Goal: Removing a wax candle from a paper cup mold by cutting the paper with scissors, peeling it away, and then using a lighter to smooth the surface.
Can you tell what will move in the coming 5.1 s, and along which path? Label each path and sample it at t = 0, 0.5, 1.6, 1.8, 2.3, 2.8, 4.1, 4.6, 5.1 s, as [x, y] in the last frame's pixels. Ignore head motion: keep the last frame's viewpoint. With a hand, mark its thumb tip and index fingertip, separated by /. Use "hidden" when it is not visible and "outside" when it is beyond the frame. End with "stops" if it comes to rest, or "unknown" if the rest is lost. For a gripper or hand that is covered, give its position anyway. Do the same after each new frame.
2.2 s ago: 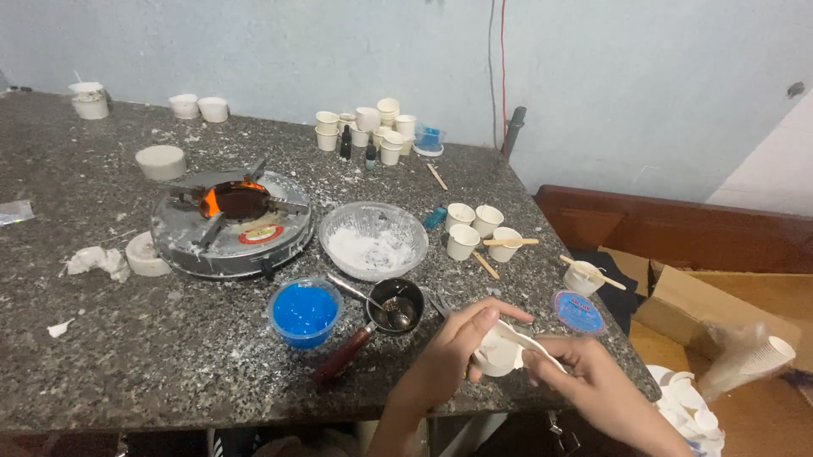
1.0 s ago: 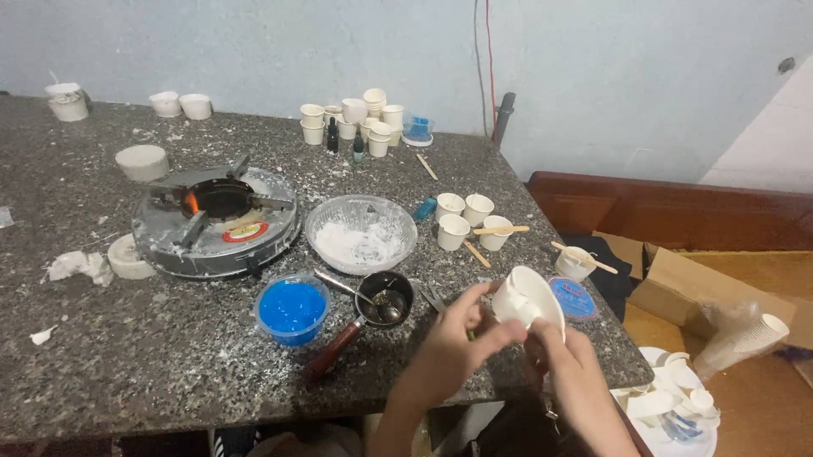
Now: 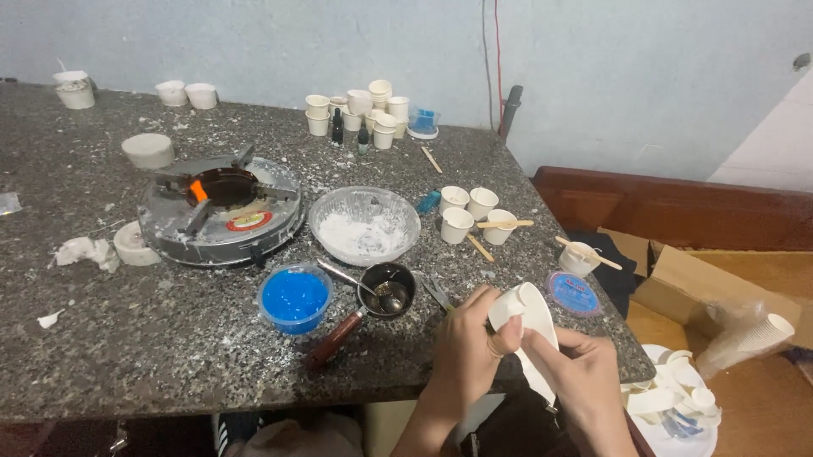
torn white paper cup mold: [533, 324] [538, 342] [515, 354] [506, 357] [546, 321] [536, 347] hidden [438, 243] [438, 243]
white wax candle disc: [507, 311] [505, 319] [506, 330] [494, 328] [519, 299] [528, 307] [438, 264] [453, 269] [480, 272]
left hand: [520, 314]/[503, 317] [488, 298]/[511, 329] [484, 300]/[506, 314] [475, 305]/[500, 311] [513, 308]/[520, 281] [512, 302]/[518, 277] [422, 260]/[430, 248] [435, 261]/[447, 254] [482, 282]/[476, 250]
right hand: [526, 332]/[523, 350] [525, 346]/[516, 345] [524, 335]/[542, 366] [515, 338]/[519, 365] [546, 320]/[525, 328] [557, 318]/[541, 307] [459, 237]/[471, 232] [467, 283]/[471, 252] [491, 288]/[493, 265]

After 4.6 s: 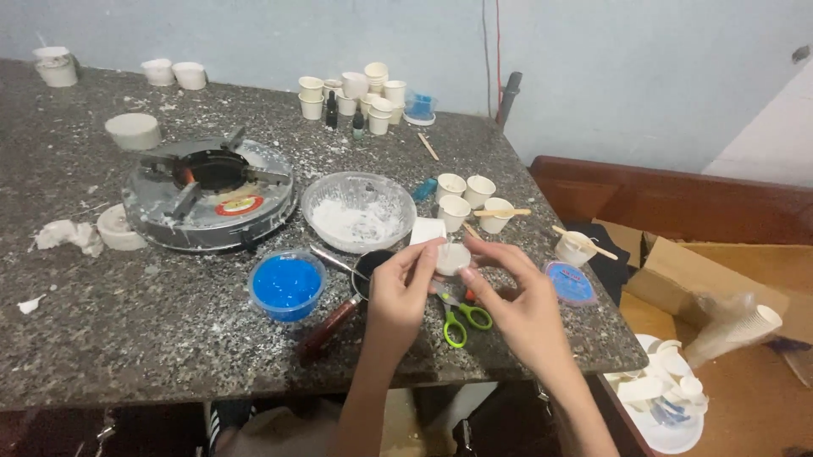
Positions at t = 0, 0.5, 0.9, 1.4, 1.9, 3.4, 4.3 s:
white wax candle disc: [451, 258] [479, 261] [451, 248] [452, 249] [465, 257] [474, 258] [461, 248]
white and orange lighter: [473, 296] [473, 296] [481, 297] [520, 271] [506, 292] [498, 285] [499, 277]
left hand: [433, 249]/[444, 243] [480, 271]/[475, 239] [454, 261]/[450, 224] [454, 261]/[450, 229] [471, 270]/[465, 233] [481, 272]/[470, 231] [470, 265]/[460, 229]
right hand: [465, 272]/[469, 240] [490, 277]/[492, 253] [484, 308]/[484, 284] [518, 268]/[500, 279] [509, 267]/[509, 306] [515, 255]/[483, 288] [486, 290]/[482, 289]

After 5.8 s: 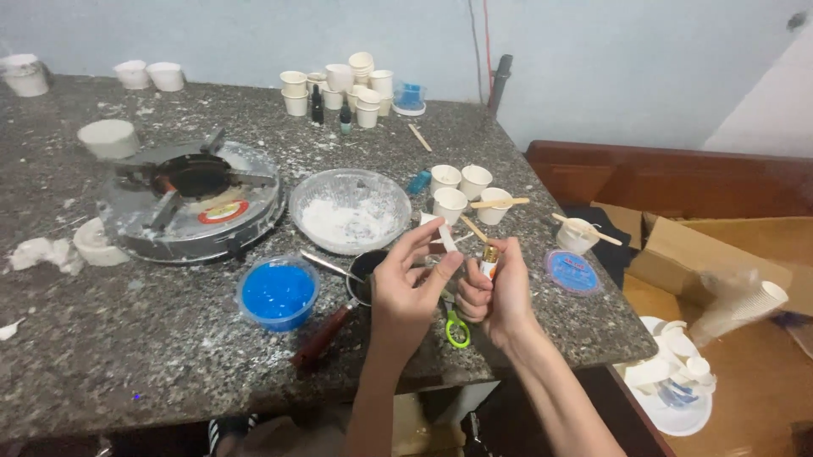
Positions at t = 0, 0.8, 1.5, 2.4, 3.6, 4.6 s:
white wax candle disc: [447, 239] [335, 228] [254, 231] [240, 230] [264, 226] [109, 239]
white and orange lighter: [488, 267] [408, 244] [359, 246] [321, 262] [327, 261] [499, 292]
left hand: [457, 256]/[440, 222] [343, 247]/[330, 207] [269, 253]/[246, 206] [244, 251]/[235, 199] [268, 248]/[249, 204] [131, 265]/[60, 230]
right hand: [490, 234]/[491, 280] [408, 214]/[416, 264] [355, 215]/[371, 267] [314, 229]/[332, 281] [324, 223]/[331, 278] [427, 341]/[419, 324]

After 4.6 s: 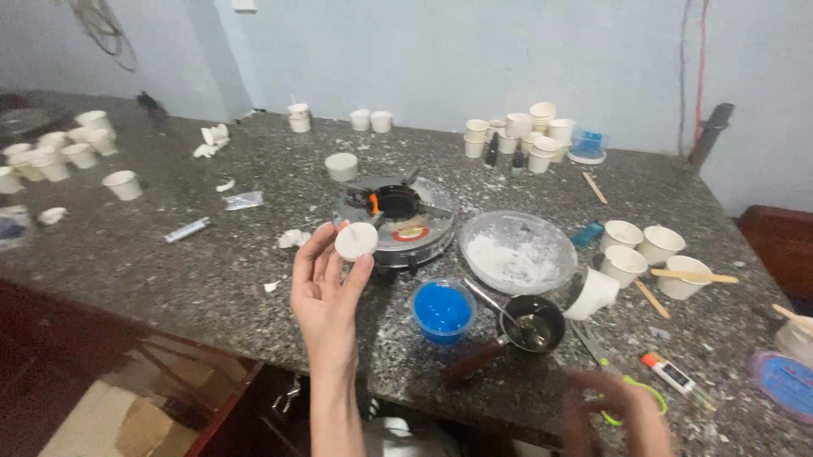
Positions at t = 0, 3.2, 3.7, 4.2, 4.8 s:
white wax candle disc: [357, 240] [279, 324] [290, 334] [297, 312] [322, 266]
left hand: [367, 260]/[333, 229] [269, 334]/[267, 300] [283, 345]/[283, 313] [291, 326]/[294, 289] [309, 281]/[326, 253]

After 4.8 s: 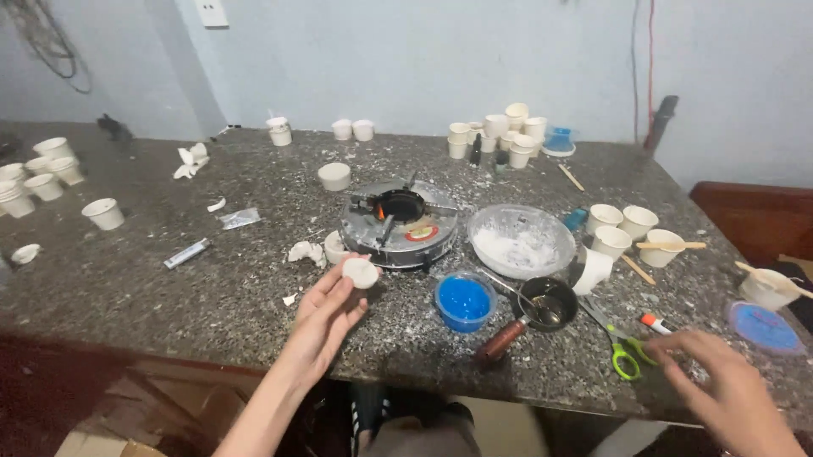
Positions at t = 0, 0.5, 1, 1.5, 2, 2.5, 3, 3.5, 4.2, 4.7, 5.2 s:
white wax candle disc: [360, 272] [351, 273] [355, 285] [330, 278] [304, 273] [312, 272] [321, 275] [311, 267] [322, 278] [312, 270] [320, 271]
green-handled scissors: [615, 336] [622, 343] [654, 324] [409, 309] [362, 295] [346, 301] stops
left hand: [353, 287]/[359, 260] [336, 279]/[355, 259] [338, 285]/[358, 267] [317, 287]/[330, 264] [294, 279]/[308, 253] [304, 282]/[317, 255] [314, 280]/[326, 257] [304, 276]/[315, 252] [319, 282]/[329, 263] [304, 273]/[319, 254] [312, 275]/[328, 258]
right hand: [665, 367]/[650, 355] [632, 373]/[647, 375] [658, 346]/[665, 357] [409, 331]/[413, 322] [358, 309]/[370, 310] [331, 327]/[359, 321] [332, 328]/[367, 330] [339, 326]/[375, 332] [329, 334]/[370, 335] [353, 323]/[378, 338] [352, 327]/[375, 336]

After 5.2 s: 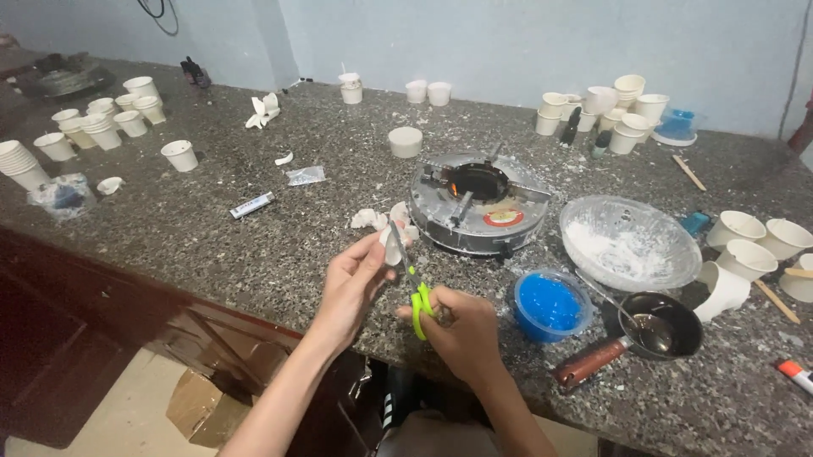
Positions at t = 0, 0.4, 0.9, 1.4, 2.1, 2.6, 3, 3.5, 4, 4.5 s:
white wax candle disc: [393, 244] [393, 247] [411, 224] [401, 237] [419, 251] [421, 254] [419, 253] [417, 252] [411, 248] [423, 254]
green-handled scissors: [417, 287] [416, 288] [432, 281] [456, 287] [448, 295] stops
left hand: [385, 247]/[401, 230] [388, 252]/[400, 232] [407, 228]/[419, 208] [401, 252]/[400, 218] [423, 274]/[412, 231] [428, 279]/[416, 232] [426, 276]/[416, 231] [425, 275]/[414, 230] [417, 270]/[407, 226] [424, 273]/[422, 234]
right hand: [419, 310]/[444, 325] [399, 312]/[446, 325] [409, 302]/[442, 320] [438, 312]/[473, 327] [428, 321]/[464, 326] [430, 318]/[467, 328] [432, 319]/[467, 330] [433, 317]/[468, 330] [444, 315]/[471, 332] [426, 322]/[466, 329]

